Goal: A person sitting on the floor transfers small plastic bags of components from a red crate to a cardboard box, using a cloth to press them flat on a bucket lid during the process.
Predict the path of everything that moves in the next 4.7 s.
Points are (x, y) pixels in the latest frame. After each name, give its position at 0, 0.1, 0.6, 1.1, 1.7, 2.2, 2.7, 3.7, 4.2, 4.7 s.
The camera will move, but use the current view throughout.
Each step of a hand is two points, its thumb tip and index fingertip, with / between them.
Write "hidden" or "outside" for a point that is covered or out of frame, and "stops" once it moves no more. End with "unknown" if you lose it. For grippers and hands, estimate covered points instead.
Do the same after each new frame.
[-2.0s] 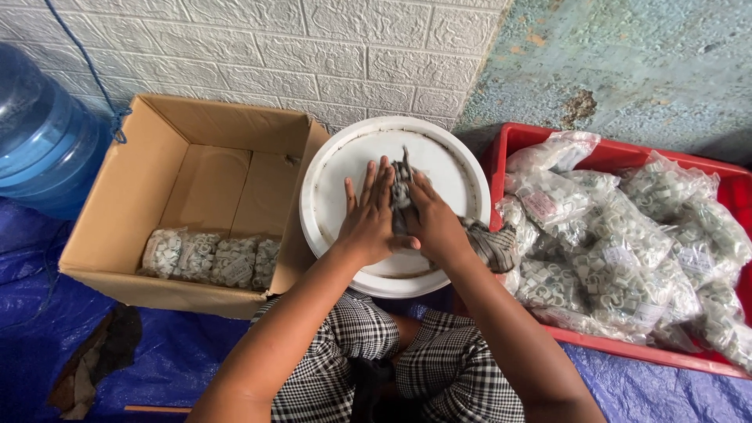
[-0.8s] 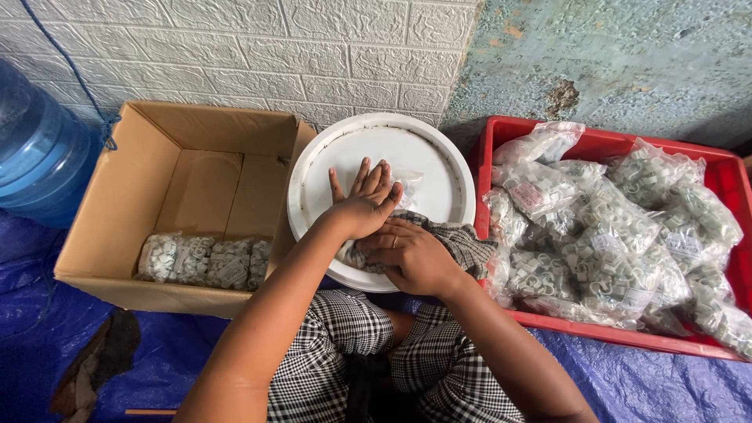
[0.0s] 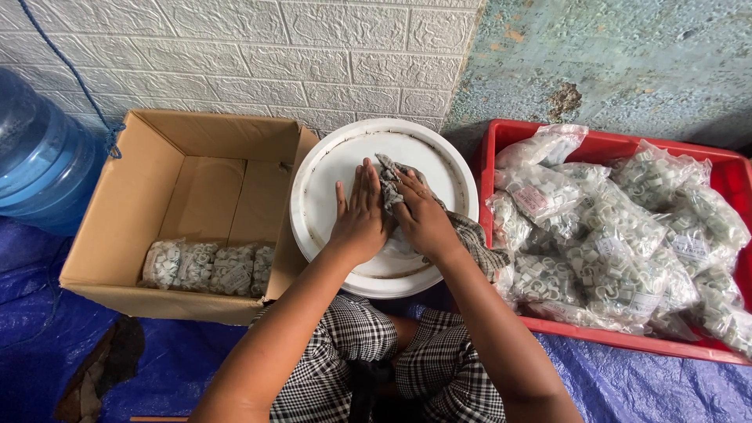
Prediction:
grey checkered cloth: (437, 221) (431, 220) (438, 215) (423, 226) (423, 220) (420, 223) (424, 221) (424, 231) (424, 244) (429, 258)
left hand: (395, 214)/(372, 169) (398, 218)/(374, 169) (402, 224)/(362, 168) (408, 231)/(369, 167) (409, 229)/(378, 166) (405, 227)/(377, 164) (399, 228)/(376, 169) (412, 252)/(385, 170) (385, 181)/(393, 164) (398, 182)/(394, 169)
right hand: (399, 199)/(393, 178) (407, 218)/(401, 199) (382, 182)/(374, 194) (406, 214)/(400, 193) (398, 211)/(402, 185) (393, 209)/(399, 187) (404, 209)/(404, 188) (414, 243)/(401, 219) (404, 267)/(395, 245) (389, 273)/(373, 260)

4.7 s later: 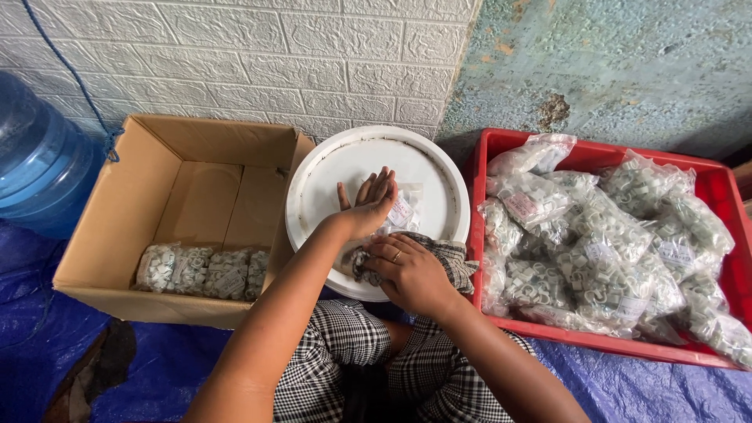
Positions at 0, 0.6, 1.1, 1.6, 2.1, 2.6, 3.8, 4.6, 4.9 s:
grey checkered cloth: (423, 258) (417, 227) (421, 218) (414, 226) (414, 234) (415, 229) (418, 231) (442, 213) (428, 209)
left hand: (394, 186)/(391, 174) (413, 227)/(385, 170) (421, 242)/(386, 172) (416, 236)/(381, 174) (420, 246)/(392, 175) (423, 250)/(389, 175) (421, 243)/(394, 174) (393, 210)/(388, 186) (388, 216)/(376, 182)
right hand: (384, 272)/(369, 259) (403, 240)/(401, 219) (393, 198)/(386, 189) (405, 238)/(403, 216) (401, 221)/(399, 204) (399, 209)/(393, 190) (398, 204)/(389, 187) (414, 185)/(408, 181) (392, 216)/(391, 176)

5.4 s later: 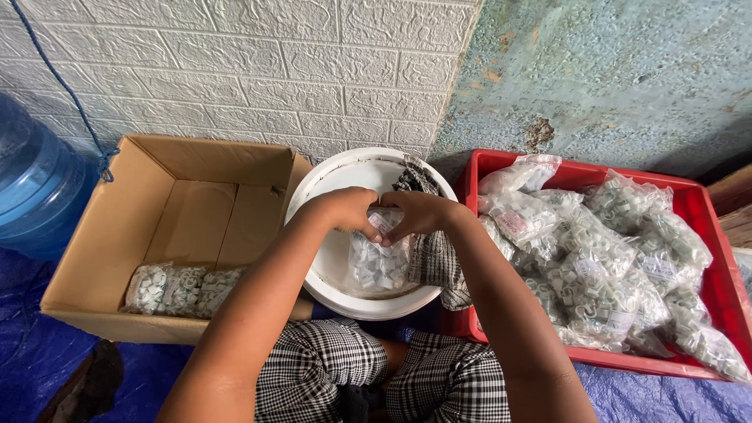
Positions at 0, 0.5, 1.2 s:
clear bag of small plastic components: (380, 251) (382, 223) (378, 233)
left hand: (379, 246)/(368, 217) (376, 209)/(374, 214) (381, 244)/(373, 213)
right hand: (384, 249)/(381, 214) (389, 220)/(386, 207) (395, 248)/(383, 221)

